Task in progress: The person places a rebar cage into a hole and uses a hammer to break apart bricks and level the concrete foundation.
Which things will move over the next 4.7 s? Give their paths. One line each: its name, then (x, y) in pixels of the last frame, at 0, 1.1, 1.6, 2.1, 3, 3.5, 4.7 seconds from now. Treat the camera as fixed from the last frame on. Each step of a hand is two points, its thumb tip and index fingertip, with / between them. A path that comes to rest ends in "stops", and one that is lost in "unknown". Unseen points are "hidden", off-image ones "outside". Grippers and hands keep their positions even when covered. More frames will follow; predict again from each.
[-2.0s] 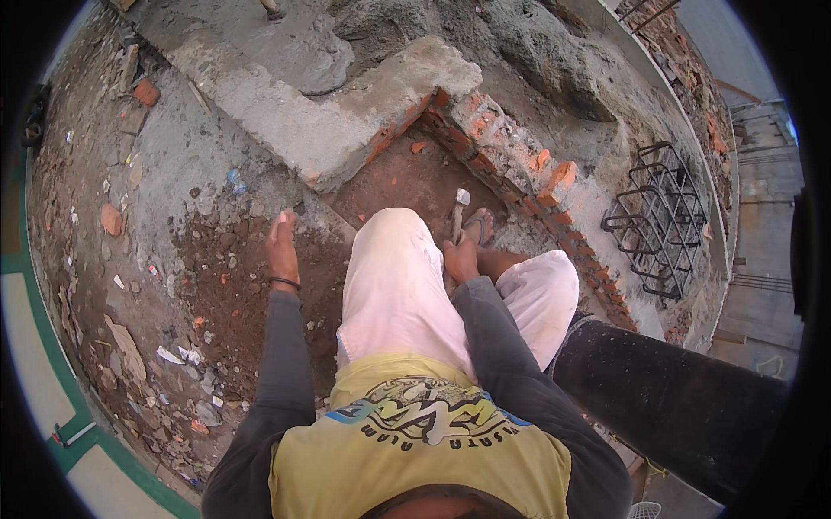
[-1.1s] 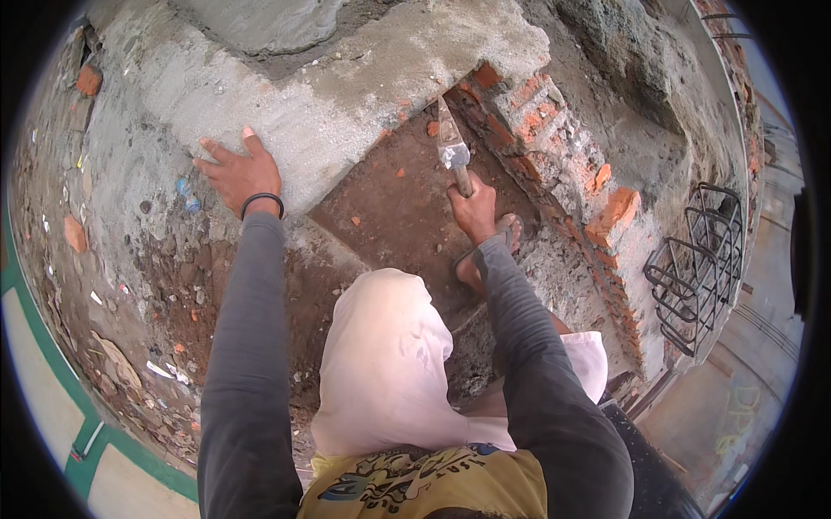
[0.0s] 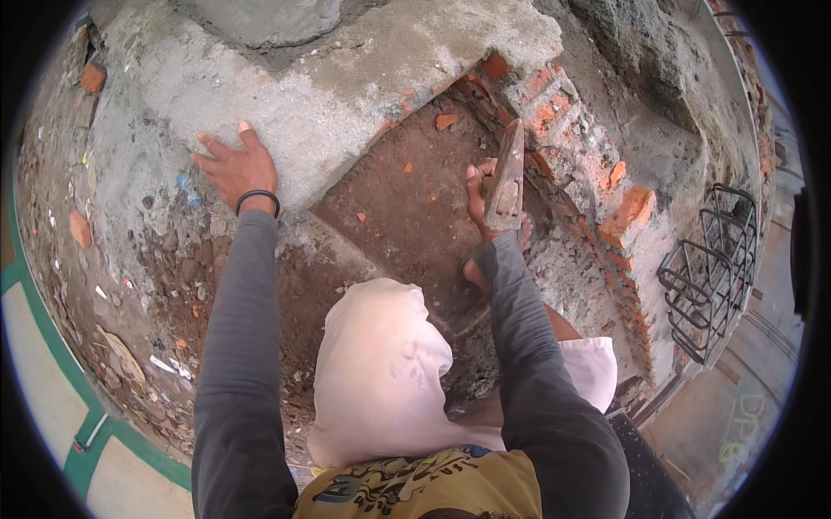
hammer with wooden handle: (505, 192) (434, 170) (474, 143) (483, 126) (480, 121) (492, 128) (528, 262)
right hand: (474, 168)/(476, 170) (434, 199)/(444, 200) (457, 173)/(462, 174) (471, 144)/(477, 157) (464, 147)/(469, 157) (480, 148)/(484, 149) (493, 300)/(499, 293)

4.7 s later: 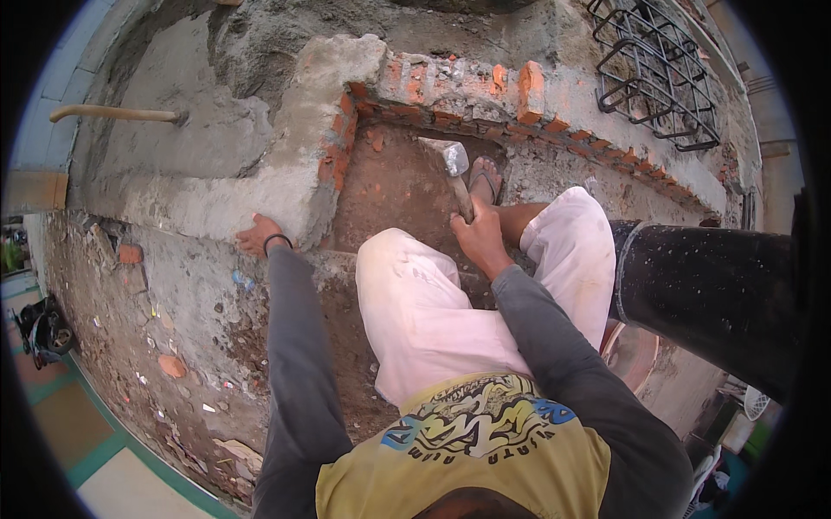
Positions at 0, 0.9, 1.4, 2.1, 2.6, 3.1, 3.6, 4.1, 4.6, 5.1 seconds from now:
hammer with wooden handle: (457, 176) (392, 149) (387, 144) (389, 162) (390, 134) (413, 141) (386, 139) (393, 133) (392, 139) (383, 173)
right hand: (454, 217)/(460, 211) (416, 157)/(420, 154) (405, 158)/(414, 156) (398, 163)/(400, 158) (391, 154)/(396, 154) (391, 160)/(395, 161) (390, 155)/(398, 159) (397, 151)/(409, 151) (387, 160)/(398, 163) (392, 192)/(400, 197)

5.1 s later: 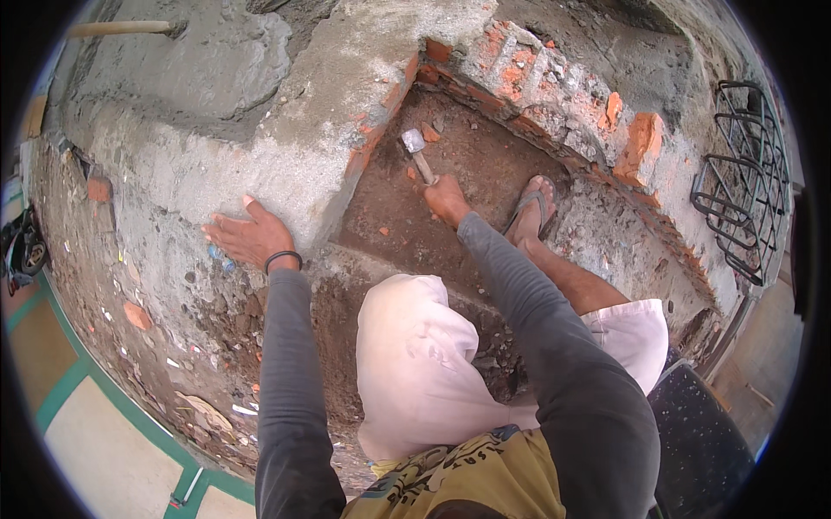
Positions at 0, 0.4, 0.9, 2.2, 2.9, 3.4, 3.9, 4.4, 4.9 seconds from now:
hammer with wooden handle: (419, 156) (433, 108) (447, 116) (433, 151) (437, 163) (452, 113) (446, 117) (444, 157) (444, 117)
right hand: (424, 185)/(432, 191) (455, 135)/(458, 133) (468, 142)/(472, 140) (440, 182)/(446, 176) (452, 160)/(460, 154) (464, 137)/(471, 135) (464, 145)/(474, 142) (450, 176)/(457, 165) (460, 141)/(468, 134)

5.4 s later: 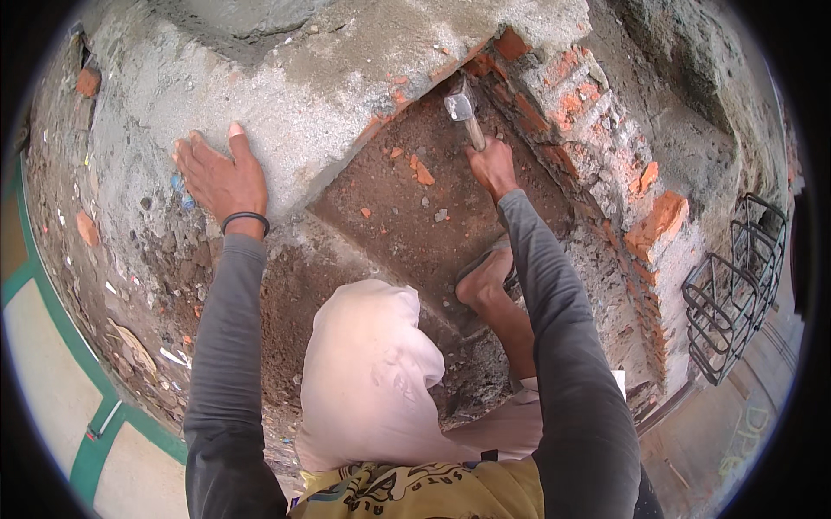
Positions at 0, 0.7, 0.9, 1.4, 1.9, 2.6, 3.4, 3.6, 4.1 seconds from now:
hammer with wooden handle: (467, 118) (476, 138) (473, 121) (467, 140) (469, 165) (460, 107) (472, 167) (486, 98) (483, 103)
right hand: (468, 142)/(477, 137) (481, 153)/(485, 149) (468, 157)/(476, 155) (466, 166)/(471, 157) (462, 173)/(465, 157) (467, 137)/(471, 132) (449, 186)/(457, 178) (483, 133)/(492, 138) (469, 137)/(475, 141)

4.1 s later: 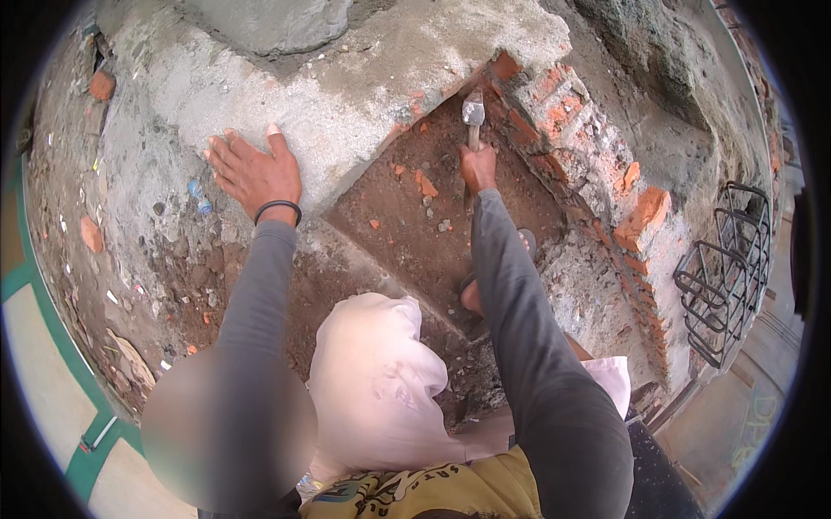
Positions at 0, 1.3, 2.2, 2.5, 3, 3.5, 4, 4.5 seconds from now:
hammer with wooden handle: (474, 125) (459, 172) (468, 197) (509, 281) (521, 316) (502, 301) (514, 288) (523, 311)
left hand: (275, 140)/(228, 142) (254, 138)/(211, 144) (273, 130)/(229, 133) (271, 125)/(226, 130) (306, 265)/(281, 243) (352, 406)/(361, 360) unknown
right hand: (463, 156)/(468, 159) (449, 164)/(451, 159) (457, 220)/(456, 226) (490, 285)/(486, 294) (516, 306)/(511, 304) (491, 291)/(487, 292) (504, 286)/(500, 286) (512, 303)/(506, 303)

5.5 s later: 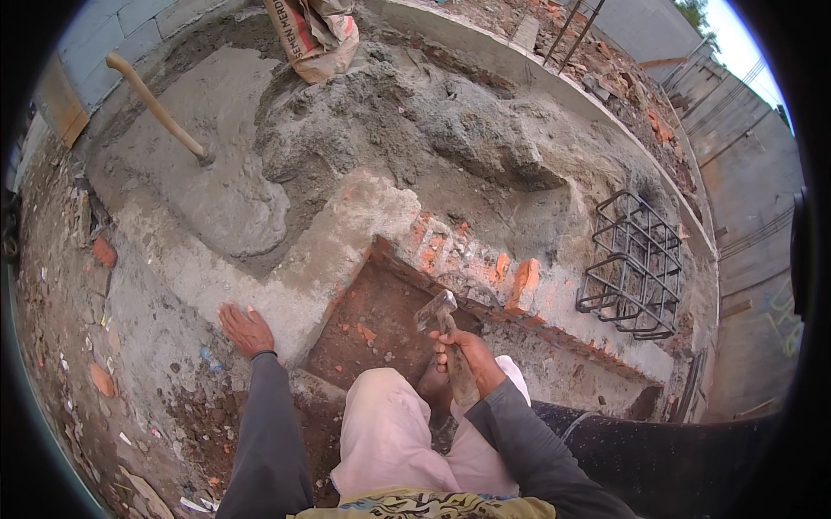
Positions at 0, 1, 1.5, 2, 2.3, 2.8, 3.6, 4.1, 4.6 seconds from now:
hammer with wooden handle: (451, 340) (419, 359) (423, 349) (376, 404) (401, 420) (459, 396) (405, 300) (364, 334) (353, 328)
left hand: (246, 308)/(227, 303) (240, 311)/(220, 306) (244, 308)/(223, 301) (251, 300)/(231, 292) (254, 297)/(231, 287) (252, 293)/(230, 284) (248, 302)/(225, 295) stops
right hand: (444, 336)/(434, 335) (413, 359)/(407, 358) (414, 347)/(411, 344) (368, 395)/(365, 393) (388, 430)/(392, 410) (451, 394)/(453, 388) (399, 324)/(407, 315) (368, 354)/(377, 345) (356, 355)/(368, 331)

